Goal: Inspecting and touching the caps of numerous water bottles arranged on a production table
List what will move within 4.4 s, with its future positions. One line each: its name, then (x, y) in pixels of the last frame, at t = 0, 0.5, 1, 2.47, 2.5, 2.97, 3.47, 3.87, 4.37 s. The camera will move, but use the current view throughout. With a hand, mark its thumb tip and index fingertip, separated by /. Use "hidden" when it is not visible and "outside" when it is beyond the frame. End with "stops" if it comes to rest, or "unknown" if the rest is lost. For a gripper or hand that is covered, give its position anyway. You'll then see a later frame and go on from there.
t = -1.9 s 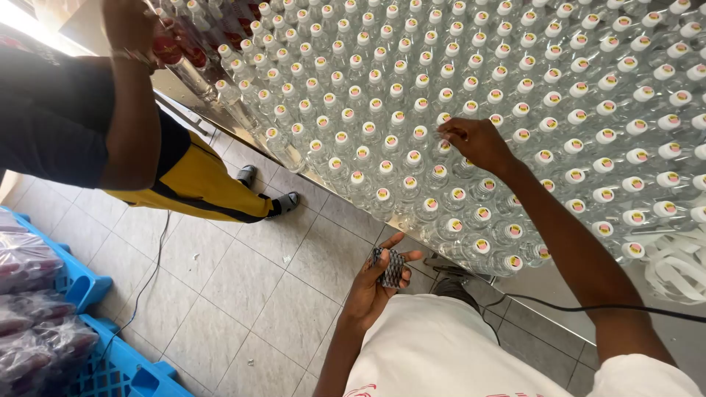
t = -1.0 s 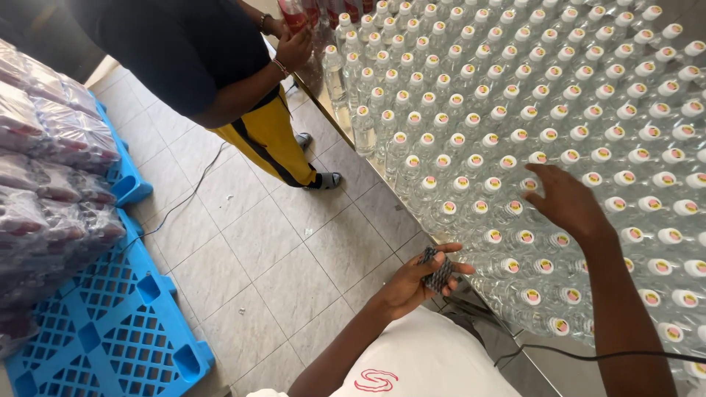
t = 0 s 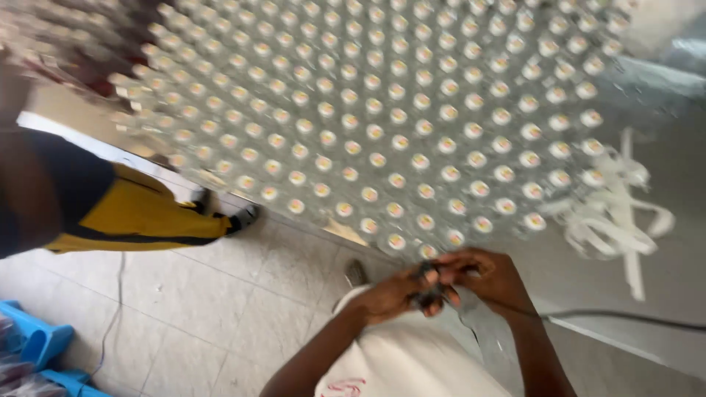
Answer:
stack of black-patterned plastic cap seals: (428, 287) (468, 293) (450, 300) (451, 254) (456, 256) (494, 272) (390, 261) (249, 304) (262, 270)
clear plastic cap seal: hidden (515, 206) (484, 188) hidden hidden hidden hidden hidden hidden
clear plastic cap seal: hidden hidden hidden hidden hidden hidden (525, 216) (544, 204) (580, 218)
left hand: (433, 274)/(456, 273) (471, 275)/(480, 258) (446, 284)/(451, 266) (451, 236)/(466, 224) (456, 236)/(470, 224) (505, 259)/(518, 254) (396, 264)/(368, 218) (241, 317)/(148, 288) (260, 285)/(186, 234)
right hand: (443, 276)/(441, 258) (521, 202)/(517, 193) (482, 192)/(473, 184) (479, 233)/(473, 207) (478, 245)/(472, 215) (503, 251)/(496, 232) (548, 203)/(536, 192) (561, 206)/(544, 189) (586, 210)/(600, 196)

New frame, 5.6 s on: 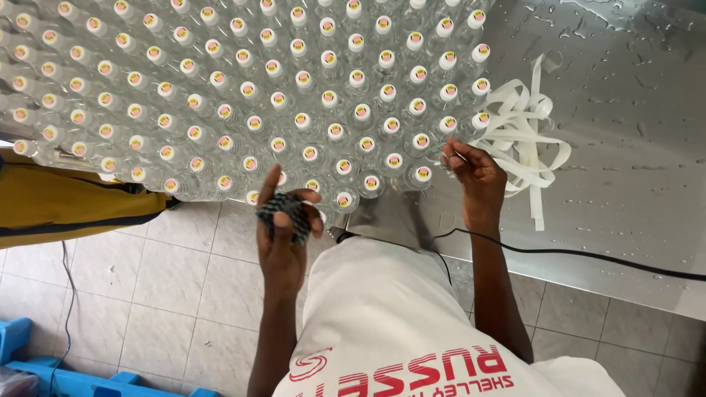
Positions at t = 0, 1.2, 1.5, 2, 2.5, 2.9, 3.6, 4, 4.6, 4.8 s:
stack of black-patterned plastic cap seals: (285, 216) (292, 220) (292, 218) (326, 218) (346, 221) (373, 231) (346, 237) (339, 236) (338, 224) (333, 224)
clear plastic cap seal: (452, 161) (423, 171) (422, 173) (422, 173) hidden hidden hidden hidden hidden hidden
clear plastic cap seal: hidden hidden hidden hidden hidden hidden (434, 142) (425, 129) (429, 124) (425, 129)
left hand: (277, 217)/(273, 172) (290, 216)/(287, 175) (291, 214)/(288, 174) (315, 206)/(330, 175) (339, 205)/(357, 177) (381, 224)/(388, 187) (350, 225)/(359, 197) (340, 224)/(350, 197) (340, 212)/(354, 186) (337, 213)/(353, 187)
right hand: (452, 160)/(457, 148) (419, 158)/(432, 160) (415, 173)/(423, 165) (418, 185)/(421, 166) (417, 188)/(421, 160) (386, 227)/(379, 206) (434, 140)/(437, 123) (423, 126)/(421, 117) (436, 121)/(427, 109) (433, 129)/(424, 117)

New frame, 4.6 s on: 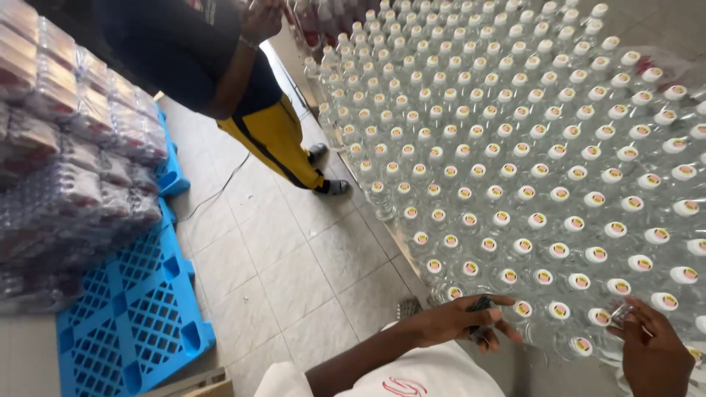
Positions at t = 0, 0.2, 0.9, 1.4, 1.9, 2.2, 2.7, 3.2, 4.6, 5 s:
stack of black-patterned plastic cap seals: (480, 318) (476, 314) (480, 317) (487, 314) (492, 317) (487, 319) (473, 307) (447, 283) (505, 341) (503, 328)
clear plastic cap seal: (619, 314) (612, 315) (612, 306) (597, 319) hidden hidden hidden hidden hidden hidden
left hand: (496, 312)/(515, 303) (494, 310)/(513, 302) (497, 312)/(514, 304) (505, 309)/(521, 301) (510, 309)/(526, 303) (508, 313)/(524, 309) (481, 295)/(499, 279) (443, 266)/(459, 256) (524, 337)/(550, 335) (518, 322)/(541, 317)
right hand: (630, 319)/(627, 301) (622, 322)/(619, 305) (623, 313)/(621, 299) (610, 326)/(607, 314) (590, 324)/(608, 310) (592, 325)/(597, 306) (606, 340)/(640, 299) (702, 334)/(696, 320) (534, 344)/(538, 327) (561, 337)/(566, 321)

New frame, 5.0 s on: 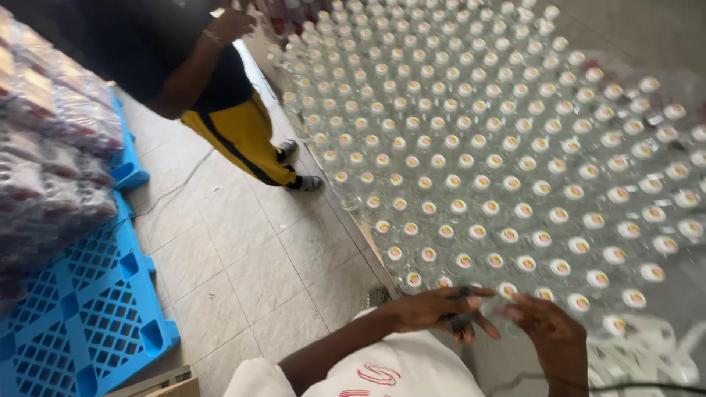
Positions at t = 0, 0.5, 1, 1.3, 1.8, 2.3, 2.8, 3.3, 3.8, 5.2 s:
stack of black-patterned plastic cap seals: (462, 310) (440, 315) (430, 308) (438, 308) (435, 301) (449, 308) (458, 337) (464, 314) (473, 312) (489, 342)
clear plastic cap seal: (502, 313) (548, 304) (515, 297) hidden hidden hidden hidden hidden hidden hidden
clear plastic cap seal: hidden hidden hidden hidden hidden hidden hidden (646, 319) (620, 325) hidden
left hand: (476, 302)/(497, 298) (452, 302)/(471, 296) (440, 294)/(458, 287) (448, 298)/(467, 292) (445, 291)/(466, 286) (455, 292)/(477, 287) (471, 332)/(492, 331) (476, 305)/(492, 305) (486, 306)/(499, 305) (506, 339)/(524, 342)
right hand: (515, 316)/(520, 301) (556, 309)/(565, 300) (516, 294)/(514, 289) (511, 300)/(524, 288) (511, 301)/(513, 296) (464, 324)/(478, 301) (482, 341)/(490, 325) (648, 324)/(658, 320) (615, 328)/(624, 331) (503, 351)/(514, 330)

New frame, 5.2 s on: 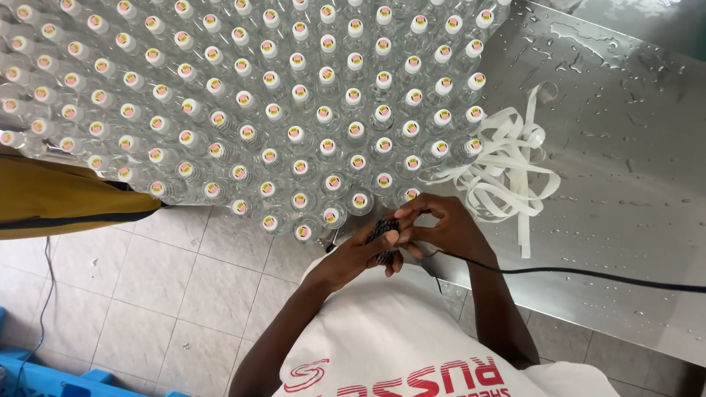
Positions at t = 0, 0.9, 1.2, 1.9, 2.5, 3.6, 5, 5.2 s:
stack of black-patterned plastic cap seals: (384, 243) (351, 235) (356, 235) (368, 241) (348, 231) (351, 239) (336, 235) (339, 241)
left hand: (393, 232)/(411, 218) (350, 222)/(367, 203) (357, 222)/(373, 204) (374, 227)/(393, 212) (348, 217)/(366, 197) (355, 224)/(377, 210) (333, 222)/(353, 200) (340, 228)/(360, 210)
right hand: (401, 238)/(399, 214) (439, 153)/(436, 145) (436, 161)/(443, 148) (384, 233)/(381, 212) (410, 114)/(401, 107) (365, 231)/(362, 210) (363, 211)/(360, 186) (351, 235)/(348, 217)

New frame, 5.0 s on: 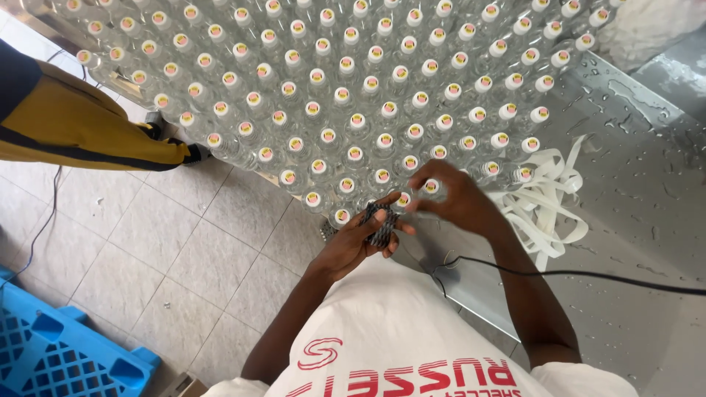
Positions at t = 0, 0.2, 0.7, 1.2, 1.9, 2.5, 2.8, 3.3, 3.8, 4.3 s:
stack of black-patterned plastic cap seals: (379, 225) (381, 231) (362, 228) (342, 228) (330, 209) (373, 207) (380, 209) (351, 210) (373, 195) (395, 193)
clear plastic cap seal: hidden hidden hidden hidden hidden hidden (424, 168) (415, 128) (414, 126) hidden
left hand: (382, 211)/(401, 195) (387, 218)/(406, 206) (365, 216)/(383, 199) (342, 214)/(363, 197) (331, 194)/(354, 184) (386, 195)/(404, 193) (386, 195)/(400, 181) (352, 195)/(364, 178) (376, 177)/(389, 164) (406, 180)/(420, 170)
right hand: (409, 208)/(412, 183) (393, 228)/(394, 210) (395, 145)/(393, 128) (383, 145)/(387, 137) (389, 153)/(393, 144) (386, 207)/(391, 194) (424, 173)/(424, 157) (416, 129)/(412, 123) (414, 147)/(418, 132) (413, 189)/(409, 171)

